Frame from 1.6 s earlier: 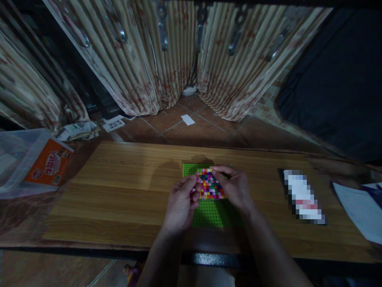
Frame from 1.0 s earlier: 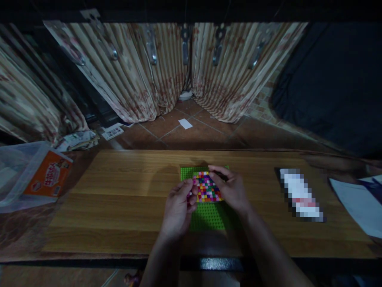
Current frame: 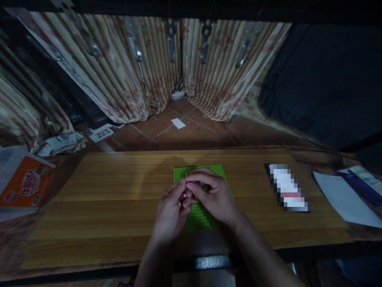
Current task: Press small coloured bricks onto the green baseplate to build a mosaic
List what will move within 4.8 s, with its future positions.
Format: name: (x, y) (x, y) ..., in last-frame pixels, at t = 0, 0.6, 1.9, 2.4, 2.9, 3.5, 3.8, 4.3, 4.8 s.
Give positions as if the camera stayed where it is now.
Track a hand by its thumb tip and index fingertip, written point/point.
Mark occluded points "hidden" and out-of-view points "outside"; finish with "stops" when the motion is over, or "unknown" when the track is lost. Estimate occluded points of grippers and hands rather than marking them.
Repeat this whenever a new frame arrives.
small pink brick: (186, 182) (187, 183) (203, 172) (203, 172) (203, 171) hidden hidden hidden hidden
left hand: (188, 180)/(188, 191) (189, 180)/(187, 191) (185, 180)/(188, 184) (185, 182)/(189, 185) (186, 181)/(188, 184) (184, 185)/(189, 181) (190, 183)/(193, 186) (193, 184)/(197, 172) (192, 181)/(193, 191)
right hand: (189, 185)/(184, 183) (192, 185)/(186, 185) (204, 172)/(201, 171) (204, 173)/(201, 172) (204, 173)/(201, 172) (209, 171)/(205, 167) (194, 183)/(187, 183) (193, 188)/(191, 199) (195, 182)/(192, 182)

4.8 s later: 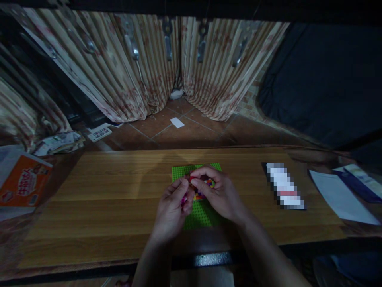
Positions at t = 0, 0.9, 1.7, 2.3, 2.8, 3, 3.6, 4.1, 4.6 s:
small red brick: (190, 179) (190, 182) (190, 183) (215, 166) (208, 169) (205, 169) stops
right hand: (192, 181)/(190, 180) (191, 184)/(186, 182) (192, 184)/(187, 184) (216, 167)/(214, 166) (210, 169)/(207, 169) (207, 170)/(204, 169) (206, 171)/(201, 170) stops

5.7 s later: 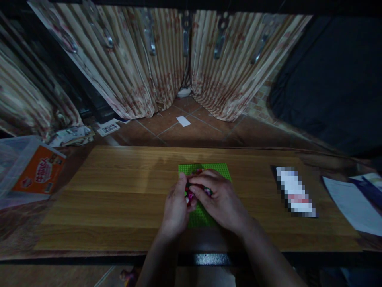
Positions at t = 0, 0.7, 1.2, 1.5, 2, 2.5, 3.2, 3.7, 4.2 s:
handful of small coloured bricks: (189, 196) (191, 195) (190, 195) (189, 195) (191, 194) (191, 194) (190, 194) (186, 192) (179, 188)
small teal brick: hidden (195, 179) (196, 180) (196, 179) hidden hidden hidden (196, 179) (216, 168)
left hand: (185, 171)/(194, 185) (196, 179)/(195, 188) (197, 179)/(194, 190) (199, 180)/(195, 190) (200, 181)/(196, 188) (198, 179)/(195, 189) (198, 179)/(195, 189) (188, 175)/(193, 184) (174, 177)/(180, 170)
right hand: (192, 187)/(186, 186) (198, 180)/(193, 181) (198, 182)/(194, 180) (198, 182)/(194, 181) (199, 181)/(194, 182) (200, 181)/(195, 183) (199, 182)/(193, 183) (200, 181)/(195, 181) (218, 171)/(216, 168)

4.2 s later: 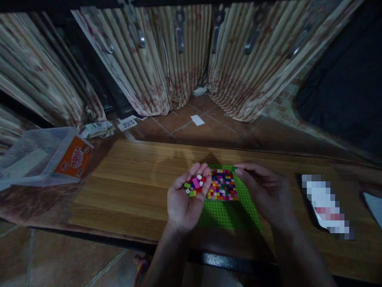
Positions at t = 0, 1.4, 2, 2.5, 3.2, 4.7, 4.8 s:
left hand: (190, 174)/(196, 167) (192, 176)/(199, 175) (192, 179)/(196, 173) (197, 178)/(197, 174) (198, 177)/(201, 173) (207, 178)/(203, 174) (209, 177)/(204, 175)
right hand: (237, 172)/(234, 169) (237, 169)/(233, 171) (236, 170)/(232, 170) (235, 170)/(230, 170) (235, 170)/(231, 170) (232, 171)/(227, 172) (232, 171)/(227, 172)

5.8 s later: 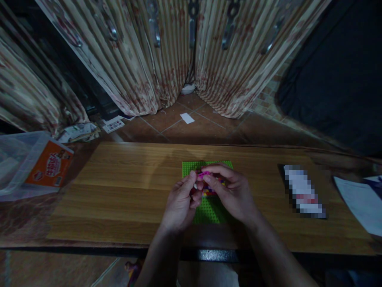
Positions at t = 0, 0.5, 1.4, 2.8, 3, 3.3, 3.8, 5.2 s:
handful of small coloured bricks: (193, 192) (188, 190) (188, 190) (189, 189) (188, 188) (187, 188) (210, 195) hidden
small magenta brick: (204, 175) (229, 166) (218, 168) (219, 167) (219, 167) (219, 167) hidden hidden
left hand: (197, 171)/(202, 182) (191, 173)/(196, 176) (192, 174)/(195, 176) (194, 176)/(197, 177) (193, 177)/(197, 177) (191, 177)/(197, 176) (215, 183)/(214, 186) (222, 178)/(217, 188)
right hand: (206, 176)/(201, 174) (227, 166)/(224, 163) (219, 170)/(216, 167) (219, 172)/(216, 162) (243, 164)/(239, 157) (264, 162)/(258, 158) (227, 182)/(220, 176) (222, 182)/(218, 175)

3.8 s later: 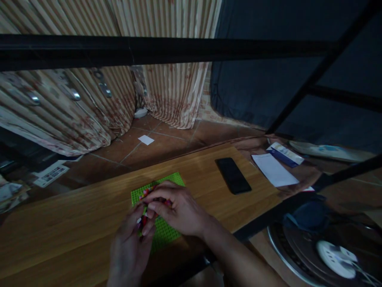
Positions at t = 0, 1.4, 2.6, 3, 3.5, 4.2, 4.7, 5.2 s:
handful of small coloured bricks: (142, 222) hidden hidden hidden hidden hidden (133, 228) hidden
small lime brick: (146, 206) (151, 203) (160, 191) (160, 191) (163, 186) (161, 186) hidden hidden
left hand: (147, 208)/(147, 211) (149, 202)/(152, 212) (136, 204)/(141, 207) (134, 205)/(139, 208) (135, 204)/(140, 208) (135, 205)/(139, 208) (142, 212)/(143, 205) (142, 204)/(141, 207)
right hand: (151, 204)/(144, 201) (154, 203)/(150, 199) (160, 194)/(158, 190) (159, 194)/(158, 189) (161, 186)/(162, 183) (160, 186)/(159, 185) (162, 182)/(159, 177) (144, 204)/(135, 206)

